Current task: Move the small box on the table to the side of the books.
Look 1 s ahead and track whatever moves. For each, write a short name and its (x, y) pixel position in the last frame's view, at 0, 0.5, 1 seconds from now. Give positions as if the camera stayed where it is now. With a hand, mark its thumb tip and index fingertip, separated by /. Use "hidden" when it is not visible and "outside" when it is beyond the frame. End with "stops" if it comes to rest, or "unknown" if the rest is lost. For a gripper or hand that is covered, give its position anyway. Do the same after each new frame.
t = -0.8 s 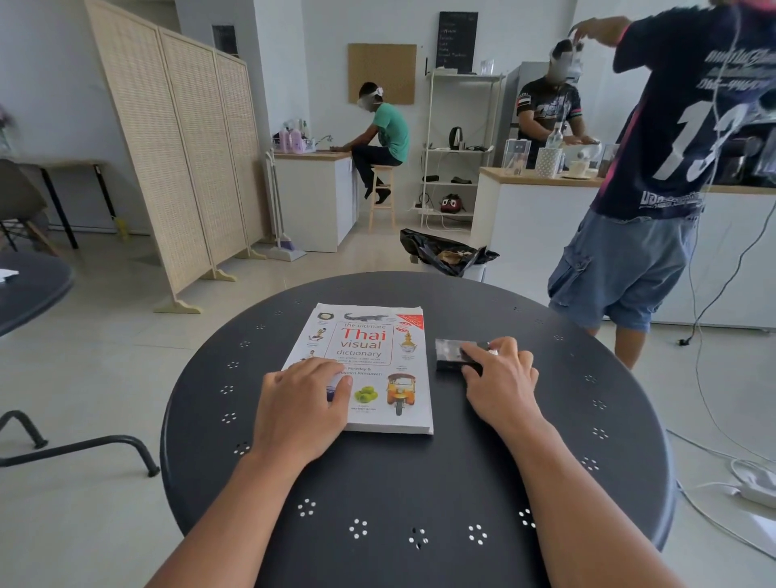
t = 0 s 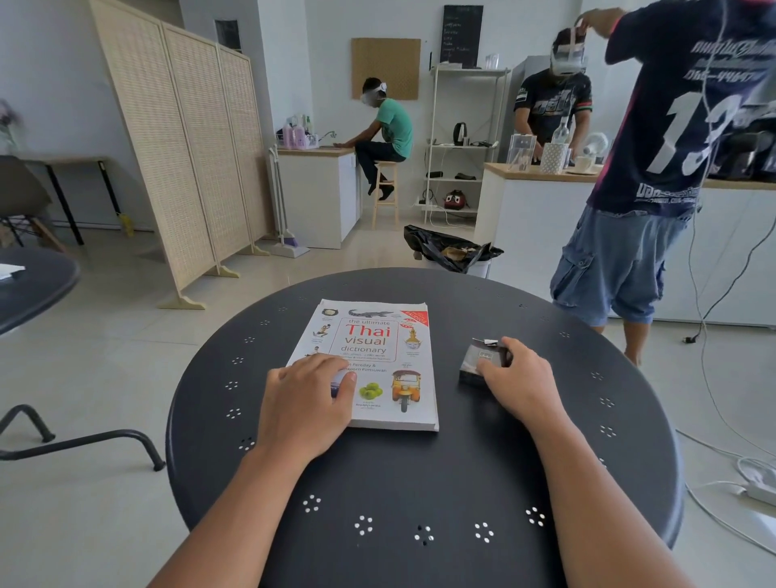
small dark box: (481, 361) (468, 367) (453, 367)
right hand: (490, 361)/(502, 338) (478, 362)/(489, 342) (450, 390)/(469, 344)

